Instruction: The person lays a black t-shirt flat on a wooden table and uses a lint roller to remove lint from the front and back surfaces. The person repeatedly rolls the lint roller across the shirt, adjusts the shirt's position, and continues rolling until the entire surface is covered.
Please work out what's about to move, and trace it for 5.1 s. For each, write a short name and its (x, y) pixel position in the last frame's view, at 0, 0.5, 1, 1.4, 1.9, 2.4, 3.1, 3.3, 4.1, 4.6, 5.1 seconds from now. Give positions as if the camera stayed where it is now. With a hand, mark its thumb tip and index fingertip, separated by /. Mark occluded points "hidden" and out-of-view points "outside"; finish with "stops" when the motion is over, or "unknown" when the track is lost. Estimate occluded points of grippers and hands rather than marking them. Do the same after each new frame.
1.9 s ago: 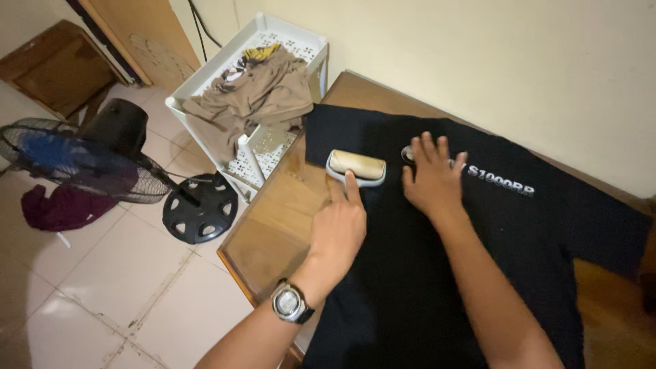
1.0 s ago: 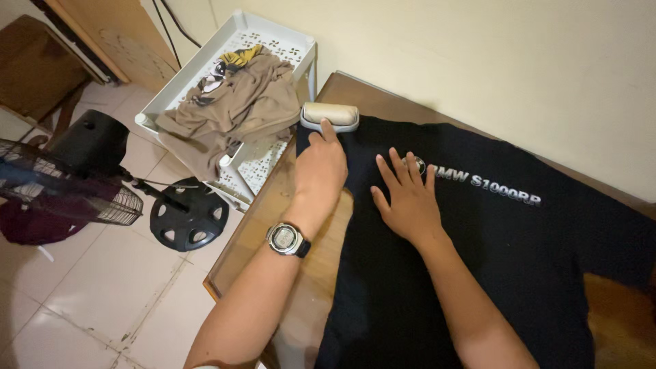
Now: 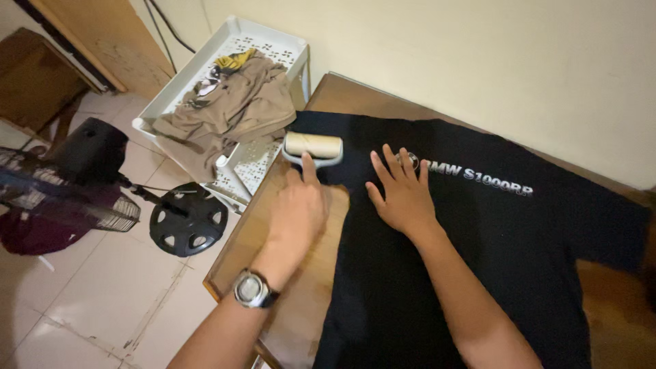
gray lint roller: (312, 152) (319, 111) (349, 188) (362, 150) (376, 118) (409, 203) (426, 129) (433, 141) (484, 170) (495, 150) (540, 221)
left hand: (319, 190)/(299, 154) (323, 137)/(309, 108) (349, 223)/(338, 186) (364, 181)/(351, 149) (381, 142)/(369, 116) (407, 235)/(399, 202) (428, 154)/(419, 127) (433, 167)/(425, 139) (475, 199)/(472, 167) (493, 180)/(487, 150) (531, 256)/(527, 220)
right hand: (368, 187)/(374, 153) (371, 187)/(378, 154) (404, 169)/(408, 143) (434, 203)/(440, 172) (440, 200)/(450, 168) (498, 228)/(509, 200) (501, 231)/(511, 204) (502, 231)/(518, 203) (530, 234)/(544, 210) (541, 236)/(553, 208) (586, 241)/(602, 216)

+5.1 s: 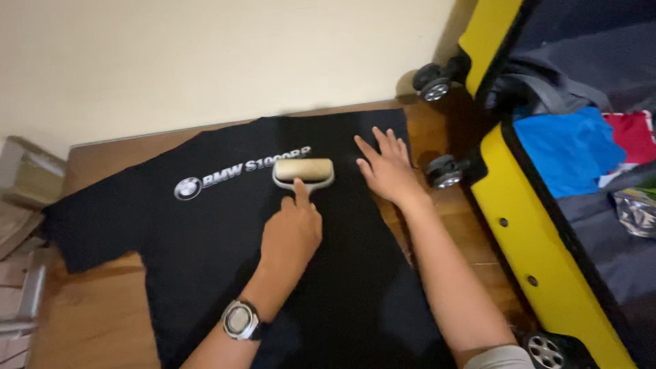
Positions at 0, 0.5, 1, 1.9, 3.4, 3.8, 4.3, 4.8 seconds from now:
gray lint roller: (302, 176) (301, 131) (315, 177) (335, 123) (362, 161) (347, 122) (379, 168) (378, 127)
left hand: (314, 208)/(295, 181) (314, 154)/(296, 132) (326, 206)/(308, 181) (346, 147)/(330, 124) (316, 186)/(306, 155) (314, 185)/(304, 155) (328, 172)/(315, 148) (352, 173)/(336, 140)
right hand: (360, 163)/(358, 137) (362, 156)/(364, 132) (383, 157)/(376, 124) (392, 164)/(384, 137) (381, 193)/(378, 161) (362, 150)/(360, 123) (401, 203)/(397, 168) (391, 158)/(391, 128)

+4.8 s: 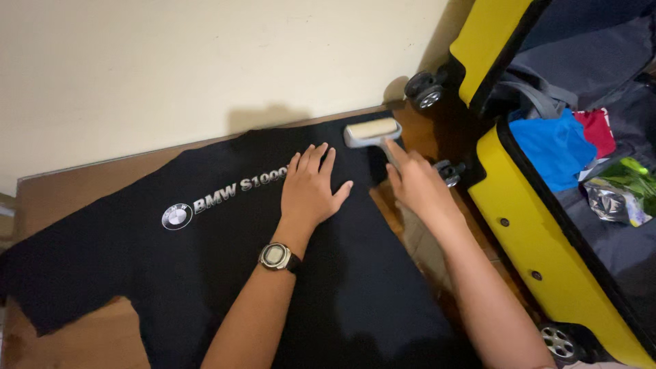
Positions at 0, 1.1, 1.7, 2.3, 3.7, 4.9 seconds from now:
gray lint roller: (375, 135) (378, 125) (389, 172) (305, 141) (297, 145) (230, 184)
left hand: (349, 184)/(330, 150) (351, 186)/(329, 149) (321, 206)/(303, 171) (281, 219)/(264, 185) (277, 221)/(260, 188) (189, 245)/(173, 218)
right hand: (390, 167)/(388, 136) (392, 155)/(392, 125) (407, 208)/(404, 173) (320, 173)/(316, 142) (311, 180)/(308, 150) (246, 224)/(241, 190)

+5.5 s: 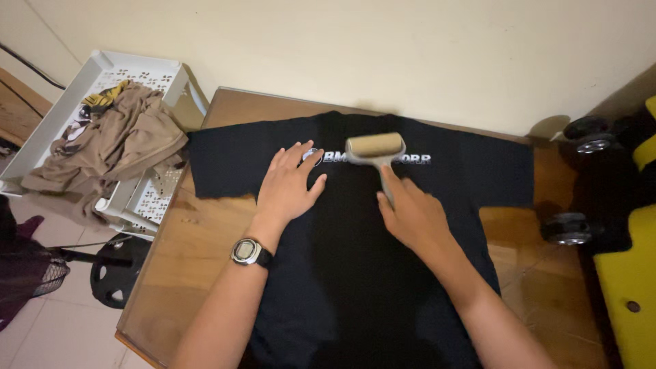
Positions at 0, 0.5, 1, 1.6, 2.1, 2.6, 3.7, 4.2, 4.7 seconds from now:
gray lint roller: (376, 153) (370, 207) (334, 125) (345, 192) (298, 143) (297, 138) (346, 132) (376, 197) (424, 168)
left hand: (323, 176)/(320, 150) (306, 173)/(298, 146) (286, 171)/(280, 143) (276, 173)/(270, 146) (258, 176)/(245, 148) (263, 178)/(245, 148) (290, 181)/(281, 156) (305, 183)/(292, 152) (345, 196)/(339, 162)
right hand: (381, 197)/(387, 165) (381, 249)/(381, 214) (331, 163)/(337, 131) (348, 237)/(348, 199) (297, 186)/(302, 153) (298, 182)/(300, 147) (344, 167)/(351, 137) (382, 243)/(385, 207) (422, 210)/(430, 177)

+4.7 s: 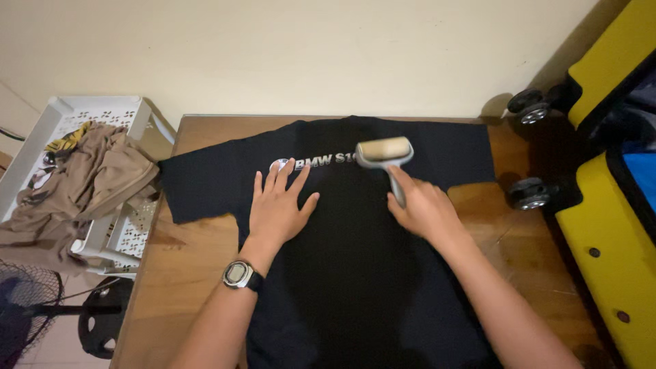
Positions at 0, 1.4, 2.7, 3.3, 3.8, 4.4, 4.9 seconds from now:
gray lint roller: (386, 157) (396, 159) (414, 143) (414, 143) (429, 192) (464, 292) (433, 181)
black BMW t-shirt: (351, 266) (351, 266) (362, 251) (356, 256) stops
left hand: (317, 196)/(305, 164) (315, 196)/(306, 165) (272, 182)/(281, 154) (319, 196)/(320, 169) (362, 237)/(361, 203) (366, 247)/(364, 206) (364, 245)/(363, 205)
right hand: (390, 197)/(393, 164) (401, 203)/(404, 170) (450, 179)/(450, 157) (415, 183)/(432, 154) (431, 237)/(440, 200) (474, 351)/(475, 296) (433, 217)/(439, 183)

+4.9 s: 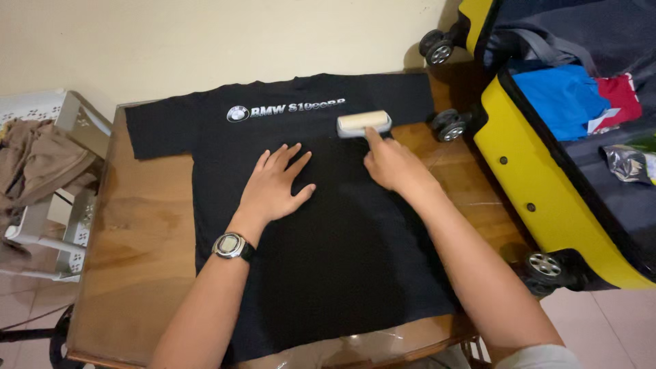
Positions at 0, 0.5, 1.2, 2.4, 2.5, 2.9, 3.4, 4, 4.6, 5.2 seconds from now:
gray lint roller: (365, 126) (375, 170) (345, 191) (334, 160) (329, 148) (325, 138) (309, 149) (289, 196) (273, 136) (264, 218)
left hand: (313, 188)/(308, 154) (311, 186)/(306, 155) (282, 190)/(271, 164) (280, 192)/(271, 165) (278, 192)/(270, 165) (305, 174)/(293, 153) (319, 177)/(316, 152) (302, 235)/(295, 203) (287, 164)/(276, 137) (283, 258)/(269, 222)
right hand: (369, 156)/(370, 127) (383, 209)/(383, 175) (355, 230)/(353, 196) (335, 203)/(341, 164) (324, 185)/(334, 147) (360, 141)/(364, 118) (368, 147)/(363, 131) (332, 168)/(324, 147) stops

